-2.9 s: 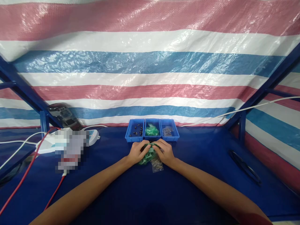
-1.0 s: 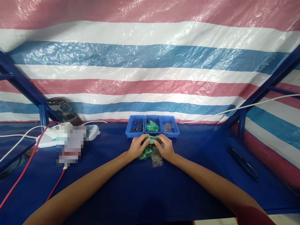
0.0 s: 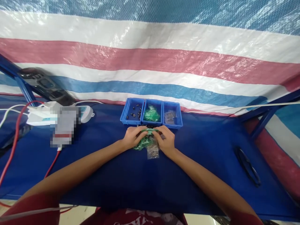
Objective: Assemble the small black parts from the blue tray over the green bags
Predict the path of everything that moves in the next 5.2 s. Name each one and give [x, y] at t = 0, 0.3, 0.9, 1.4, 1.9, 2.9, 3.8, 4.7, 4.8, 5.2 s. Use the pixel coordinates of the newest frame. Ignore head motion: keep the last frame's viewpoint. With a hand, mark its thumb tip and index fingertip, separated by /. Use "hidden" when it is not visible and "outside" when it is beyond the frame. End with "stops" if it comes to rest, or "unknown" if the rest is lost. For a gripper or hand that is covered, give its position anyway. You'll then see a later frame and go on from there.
left hand: [147, 133]/[147, 129] [148, 134]/[148, 128] [146, 132]/[147, 127] [147, 131]/[148, 127] [146, 131]/[146, 120] [144, 130]/[145, 130] [144, 129]/[145, 129] [144, 130]/[144, 132] [144, 130]/[144, 132] [144, 130]/[146, 128]

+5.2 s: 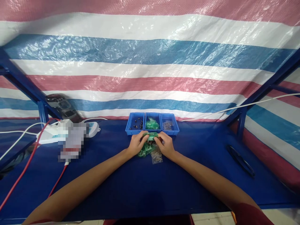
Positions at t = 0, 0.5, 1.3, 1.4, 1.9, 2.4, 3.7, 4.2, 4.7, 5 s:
left hand: [148, 136]/[149, 135] [149, 136]/[149, 137] [152, 138]/[150, 135] [152, 138]/[149, 139] [150, 136]/[145, 142] [149, 136]/[147, 136] [146, 135]/[146, 129] stops
right hand: [156, 138]/[155, 140] [155, 138]/[155, 140] [157, 137]/[156, 139] [157, 137]/[156, 138] [156, 139]/[156, 141] [155, 139]/[156, 142] [150, 146]/[148, 140] [149, 145]/[149, 142] [149, 144]/[149, 143] [152, 135]/[153, 137]

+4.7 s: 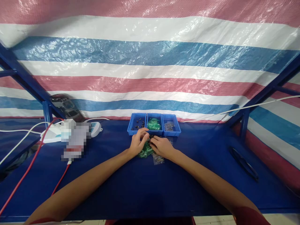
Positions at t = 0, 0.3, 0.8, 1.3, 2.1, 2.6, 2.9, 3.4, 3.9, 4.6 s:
left hand: [147, 135]/[148, 130] [148, 136]/[148, 131] [153, 139]/[154, 135] [153, 140]/[155, 137] [153, 140]/[155, 137] [153, 139]/[153, 136] [153, 140]/[154, 137] [152, 139]/[154, 135] [154, 143]/[156, 137] [152, 139]/[154, 136]
right hand: [151, 145]/[151, 144] [154, 136]/[155, 138] [158, 138]/[159, 141] [158, 138]/[158, 142] [158, 138]/[157, 142] [157, 139]/[156, 136] [157, 139]/[155, 137] [158, 138]/[156, 138] [158, 138]/[156, 142] [157, 139]/[156, 136]

